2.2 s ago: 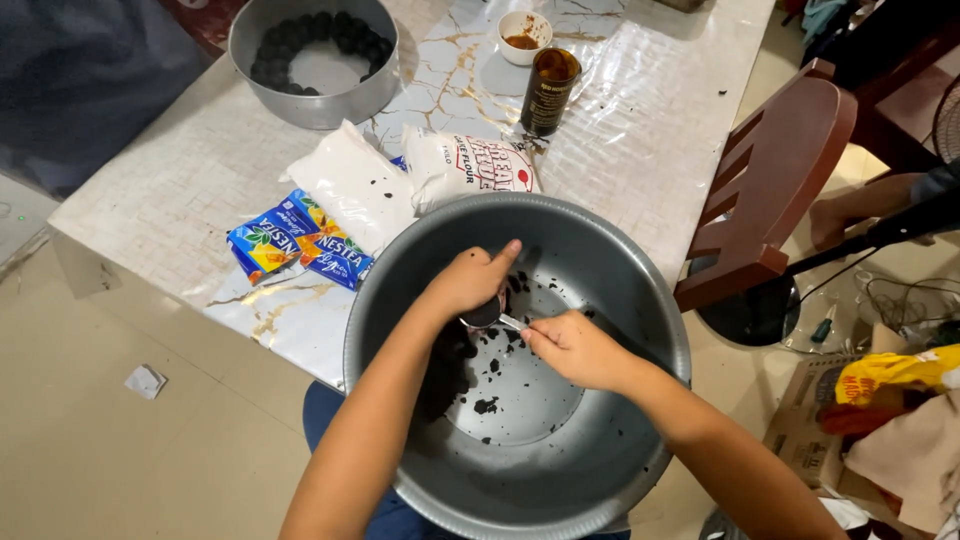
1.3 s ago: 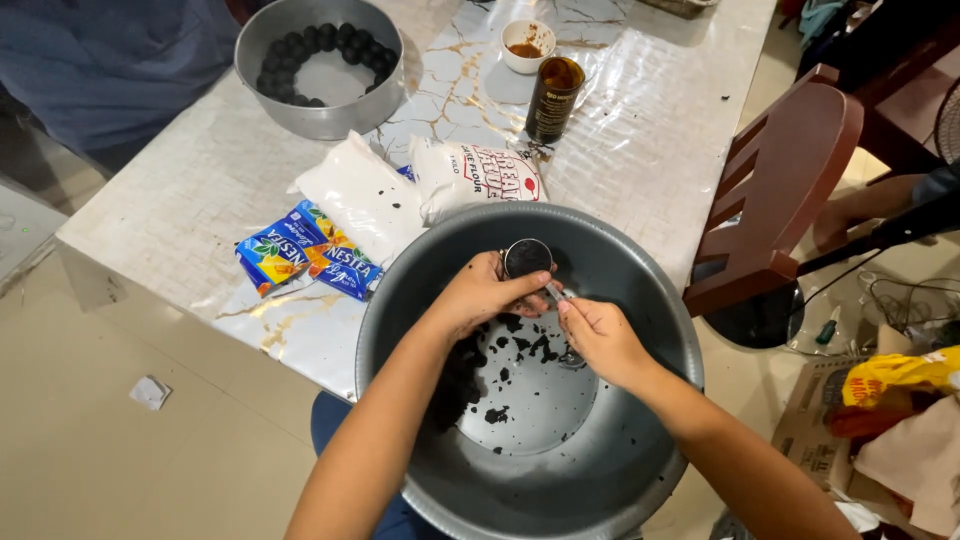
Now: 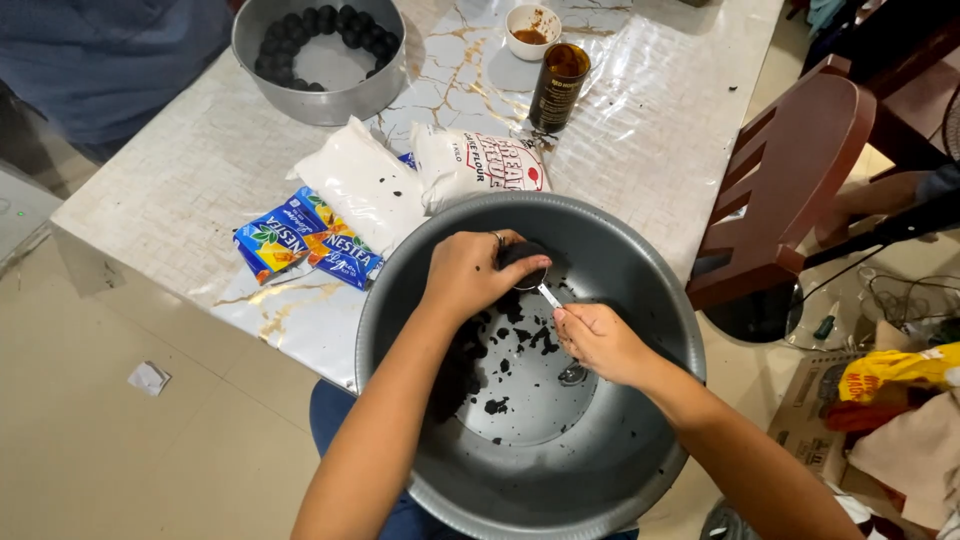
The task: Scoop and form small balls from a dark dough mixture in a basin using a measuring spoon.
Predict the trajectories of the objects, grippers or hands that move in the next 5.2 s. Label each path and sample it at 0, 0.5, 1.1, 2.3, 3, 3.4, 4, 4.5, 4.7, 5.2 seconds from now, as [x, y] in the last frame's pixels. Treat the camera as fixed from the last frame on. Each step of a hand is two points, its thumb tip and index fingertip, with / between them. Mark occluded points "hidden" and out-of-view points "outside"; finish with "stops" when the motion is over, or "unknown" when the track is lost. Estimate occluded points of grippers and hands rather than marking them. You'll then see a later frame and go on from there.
metal measuring spoon: [550, 299] [553, 297] [546, 296] [537, 320] [541, 314] [535, 333] [569, 286] stops
portion of dark dough: [523, 261] [526, 267] [518, 268] [504, 293] [514, 289] [531, 271] [552, 248] [546, 252] [527, 242] [422, 185]
left hand: [547, 265]/[520, 243] [499, 252]/[490, 235] [501, 217]/[511, 219] [495, 214]/[512, 262] [494, 215]/[495, 191] [534, 253]/[535, 225] [516, 231]/[521, 241] [558, 263]/[562, 279] [532, 247]/[516, 262] [429, 189]/[441, 222]
right hand: [556, 315]/[569, 342] [563, 313]/[575, 341] [558, 310]/[567, 340] [545, 331]/[565, 357] [553, 331]/[572, 349] [539, 348]/[559, 364] [573, 306]/[578, 335] [569, 305]/[579, 331] [567, 300]/[580, 328] [569, 298]/[584, 325]

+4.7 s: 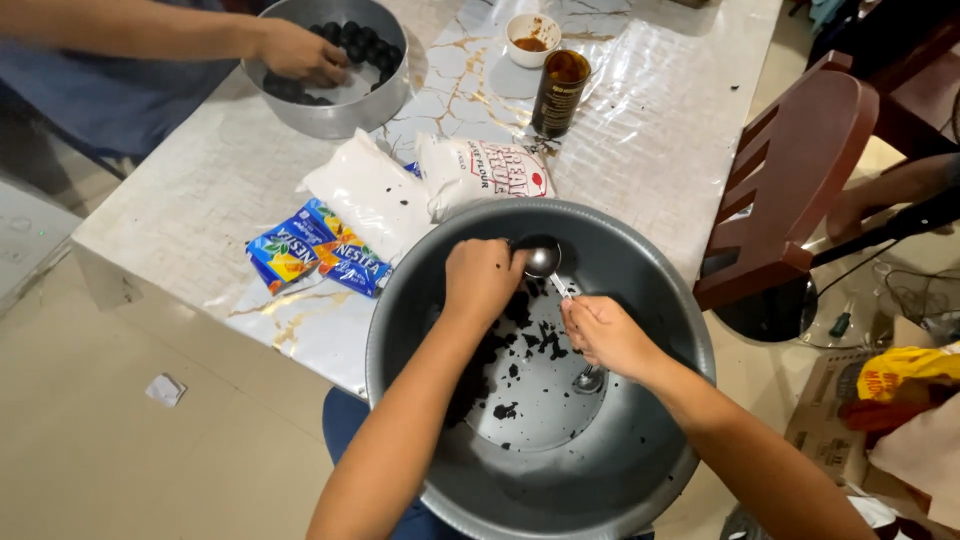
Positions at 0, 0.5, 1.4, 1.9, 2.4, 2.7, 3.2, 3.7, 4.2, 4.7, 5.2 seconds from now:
portion of dark dough: [523, 247] [419, 195] [410, 192] [330, 204] [238, 218] hidden hidden hidden hidden hidden hidden
left hand: [529, 253]/[514, 267] [426, 198]/[439, 231] [420, 197]/[436, 234] [417, 206]/[429, 216] [449, 210]/[452, 218] [504, 309]/[500, 279] [498, 292]/[492, 291] [485, 289]/[492, 288] [526, 294]/[542, 257] [535, 282]/[541, 279] [487, 311]/[488, 297]

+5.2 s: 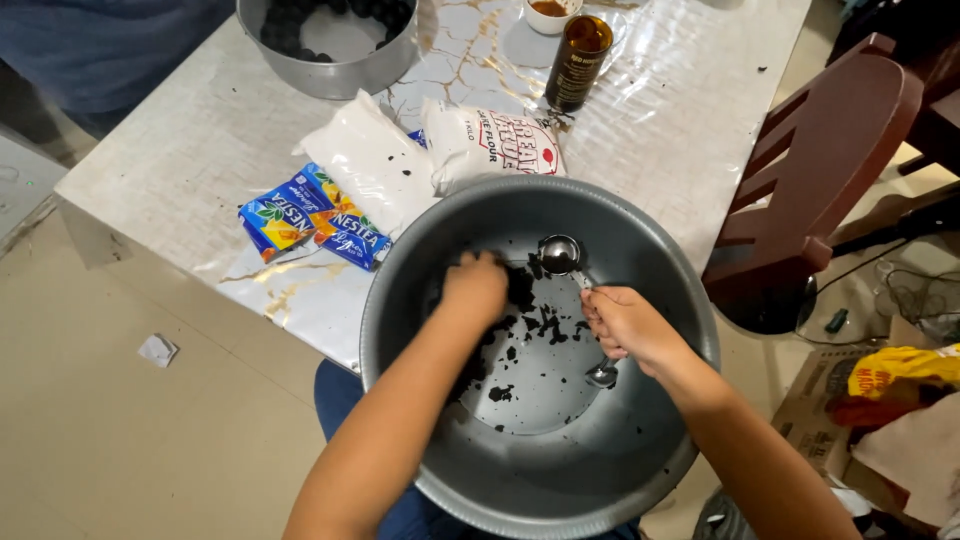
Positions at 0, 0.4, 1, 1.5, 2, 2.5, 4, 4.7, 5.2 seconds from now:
metal measuring spoon: [583, 282] [583, 283] [574, 290] [564, 295] [557, 324] [551, 314] [568, 290] [575, 315] [576, 298]
left hand: [497, 290]/[499, 277] [493, 272]/[497, 271] [539, 272]/[556, 242] [565, 246]/[560, 193] [574, 267]/[550, 286] [571, 254]/[546, 269] [531, 210]/[555, 202] [578, 272]/[543, 283] [566, 245]/[554, 232]
right hand: [583, 292]/[600, 316] [584, 293]/[599, 317] [576, 303]/[591, 327] [572, 307]/[585, 329] [552, 336]/[577, 358] [553, 324]/[568, 348] [577, 297]/[598, 329] [597, 287]/[588, 338] [607, 269]/[594, 325]

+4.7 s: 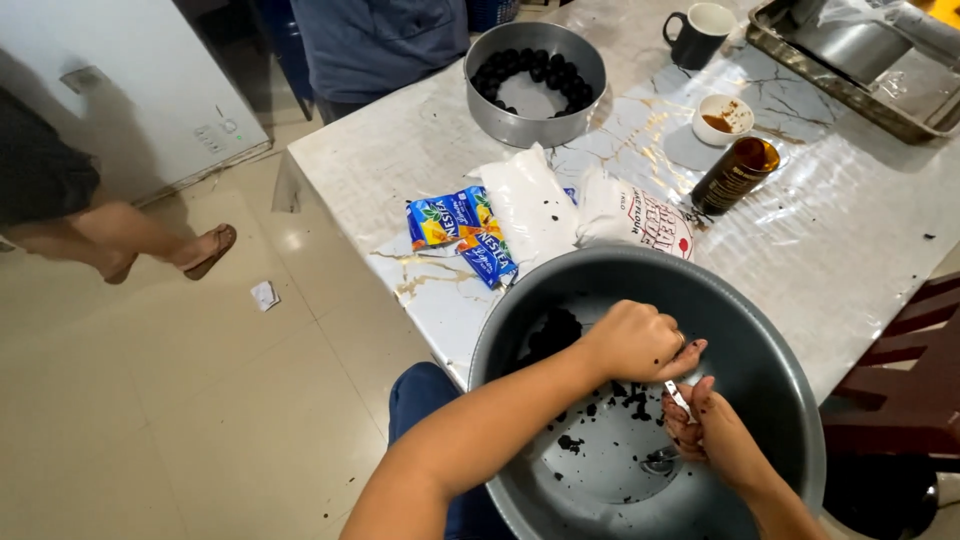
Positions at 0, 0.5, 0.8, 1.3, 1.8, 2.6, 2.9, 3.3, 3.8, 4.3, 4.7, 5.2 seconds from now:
metal measuring spoon: [677, 395] [684, 378] [684, 375] [686, 378] [686, 380] [680, 385] [676, 387] [664, 379] [665, 377] [676, 385] [682, 390] [677, 400]
left hand: [699, 353]/[658, 352] [700, 322]/[688, 308] [663, 304]/[658, 327] [661, 315]/[667, 309] [679, 347]/[681, 336] [655, 257]/[661, 292] [685, 298]/[675, 298] [694, 305]/[685, 324] [681, 319]/[660, 337] [702, 348]/[698, 299] [705, 356]/[699, 315] [699, 362]/[651, 358]
right hand: [710, 375]/[683, 421] [725, 361]/[695, 410] [706, 363]/[697, 409] [699, 369]/[696, 409] [706, 372]/[700, 413] [704, 380]/[701, 422] [697, 380]/[694, 421] [678, 389]/[680, 421] [682, 377]/[680, 412] [689, 371]/[686, 408] [704, 366]/[687, 409] [737, 357]/[675, 415]

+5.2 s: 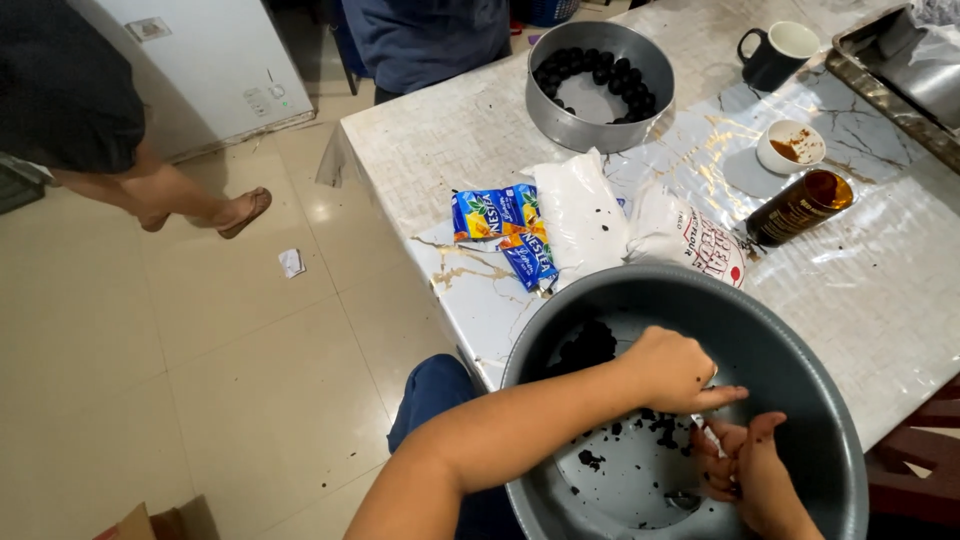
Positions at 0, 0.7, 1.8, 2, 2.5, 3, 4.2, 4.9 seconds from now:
metal measuring spoon: [708, 434] [719, 429] [744, 407] stops
left hand: [740, 399]/[685, 387] [753, 404]/[764, 333] [759, 379]/[753, 372] [759, 373]/[750, 371] [755, 367]/[730, 368] [750, 370]/[733, 371] [745, 366]/[738, 362] [745, 356]/[739, 355]
right hand: [780, 400]/[703, 449] [800, 406]/[716, 445] [829, 417]/[747, 442] [829, 415]/[746, 440] [837, 417]/[749, 441] [828, 418]/[744, 442] [805, 415]/[739, 442] [811, 419]/[743, 446]

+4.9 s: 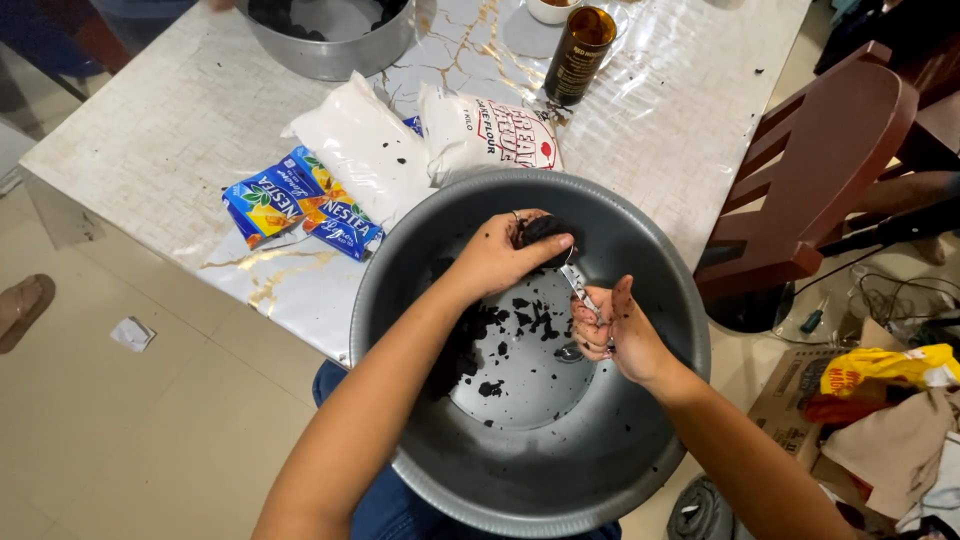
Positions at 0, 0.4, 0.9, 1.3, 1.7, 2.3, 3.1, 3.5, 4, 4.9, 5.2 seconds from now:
metal measuring spoon: [579, 288] [578, 287] [577, 286] [582, 286] [579, 287] [584, 296] [578, 294] [572, 289] [574, 288] [573, 285] [555, 320]
left hand: [565, 242]/[564, 240] [571, 246]/[565, 236] [564, 236]/[565, 237] [566, 238]/[571, 224] [574, 247]/[588, 253] [580, 260]/[587, 254] [585, 250]/[582, 255] [580, 238]/[578, 249] [568, 222]/[568, 243] [510, 184]/[531, 194] [594, 274]/[569, 262]
right hand: [632, 275]/[595, 322] [635, 271]/[596, 320] [630, 274]/[594, 321] [633, 276]/[597, 322] [631, 280]/[596, 325] [630, 274]/[592, 322] [610, 288]/[591, 327] [596, 307]/[586, 330] [600, 300]/[592, 330] [601, 278]/[588, 321] [551, 335]/[561, 357]

